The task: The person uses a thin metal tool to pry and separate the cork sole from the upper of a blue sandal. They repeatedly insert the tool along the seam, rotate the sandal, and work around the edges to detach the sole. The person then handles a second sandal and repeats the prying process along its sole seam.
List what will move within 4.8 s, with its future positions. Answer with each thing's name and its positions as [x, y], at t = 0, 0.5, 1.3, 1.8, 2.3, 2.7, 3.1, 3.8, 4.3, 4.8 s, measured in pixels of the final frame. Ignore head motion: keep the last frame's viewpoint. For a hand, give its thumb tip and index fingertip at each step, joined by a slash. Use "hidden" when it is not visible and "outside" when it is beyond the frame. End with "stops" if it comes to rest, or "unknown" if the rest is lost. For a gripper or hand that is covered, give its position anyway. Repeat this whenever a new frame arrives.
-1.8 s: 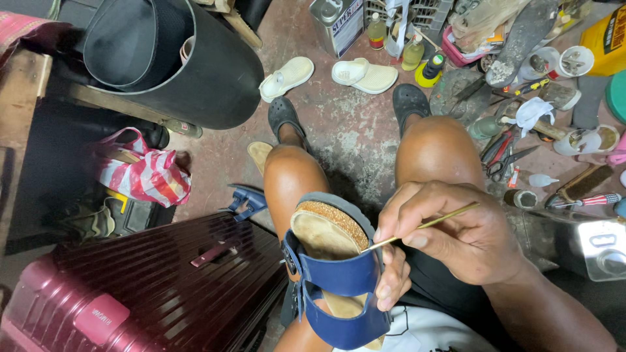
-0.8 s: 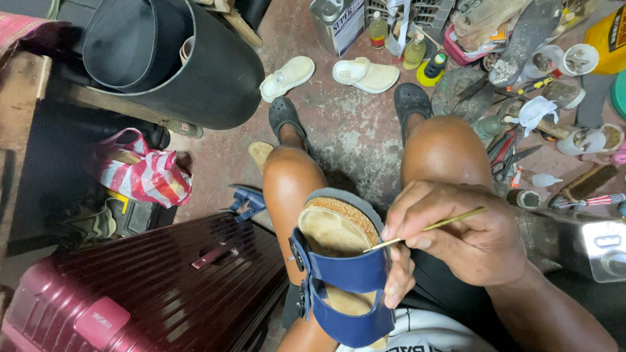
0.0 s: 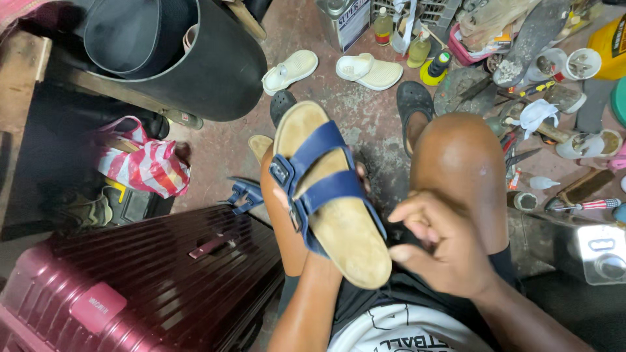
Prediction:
blue two-strap sandal with grey outsole: [323, 186] [315, 173] [219, 160] [250, 152] [316, 133] [321, 132] [376, 87] [391, 111] [336, 96] [257, 187]
tan cork footbed: [335, 200] [324, 178] [386, 174] [367, 158] stops
thin metal prying tool: hidden hidden hidden hidden hidden [389, 108] [416, 93] hidden hidden [464, 161]
left hand: [273, 193]/[347, 155] [255, 197]/[281, 153] [169, 167]/[197, 115] [199, 158]/[231, 111] [259, 140]/[287, 105] [272, 140]/[306, 106] [298, 151]/[322, 102] [335, 167]/[317, 105] [255, 156]/[270, 122] [213, 198]/[226, 175]
right hand: [393, 240]/[397, 218] [386, 221]/[397, 224] [424, 222]/[413, 232] [382, 224]/[390, 204] [346, 123]/[348, 127] [370, 115]/[385, 135] [395, 102]/[403, 123] [381, 121]/[373, 124] [399, 127]/[394, 136] [438, 151]/[441, 157]

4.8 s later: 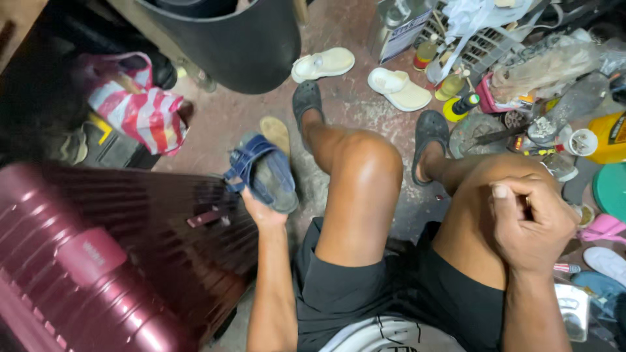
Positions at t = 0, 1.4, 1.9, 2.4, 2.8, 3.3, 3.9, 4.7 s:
blue two-strap sandal with grey outsole: [264, 171] [300, 166] [300, 166] [300, 166] [300, 166] [291, 149] [277, 135] [375, 114]
thin metal prying tool: [528, 202] [542, 204] hidden hidden hidden hidden hidden hidden
left hand: [236, 170]/[255, 150] [355, 162]/[335, 121] unknown
right hand: [504, 187]/[502, 193] [556, 209]/[544, 202] outside/[613, 126] [587, 127]/[582, 131] [439, 127]/[435, 135] [425, 118]/[425, 125] [515, 144]/[509, 143] [462, 79]/[440, 86]

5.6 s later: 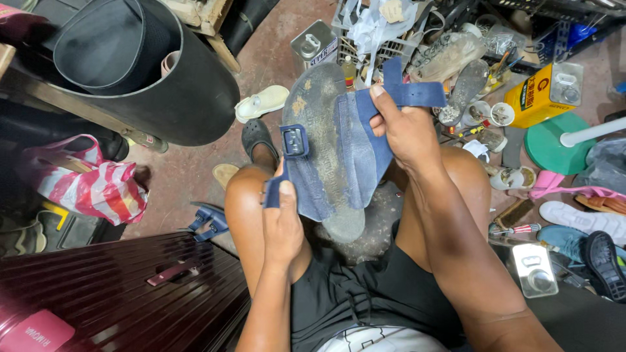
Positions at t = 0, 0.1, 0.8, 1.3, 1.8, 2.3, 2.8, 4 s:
blue two-strap sandal with grey outsole: [335, 149] [332, 148] [336, 136] [351, 123] [345, 119] [267, 125] [244, 206] [224, 192]
left hand: [286, 183]/[289, 157] [277, 183]/[290, 160] [277, 196]/[268, 159] outside/[402, 307] [327, 179]/[305, 158] [265, 189]/[260, 176] [244, 221]/[244, 219] [219, 201]/[226, 213]
right hand: [376, 87]/[366, 96] [378, 89]/[368, 97] [391, 86]/[388, 87] [404, 81]/[400, 78] [397, 86]/[389, 84] [397, 122]/[383, 89] [364, 150]/[362, 137] [360, 158]/[359, 142]

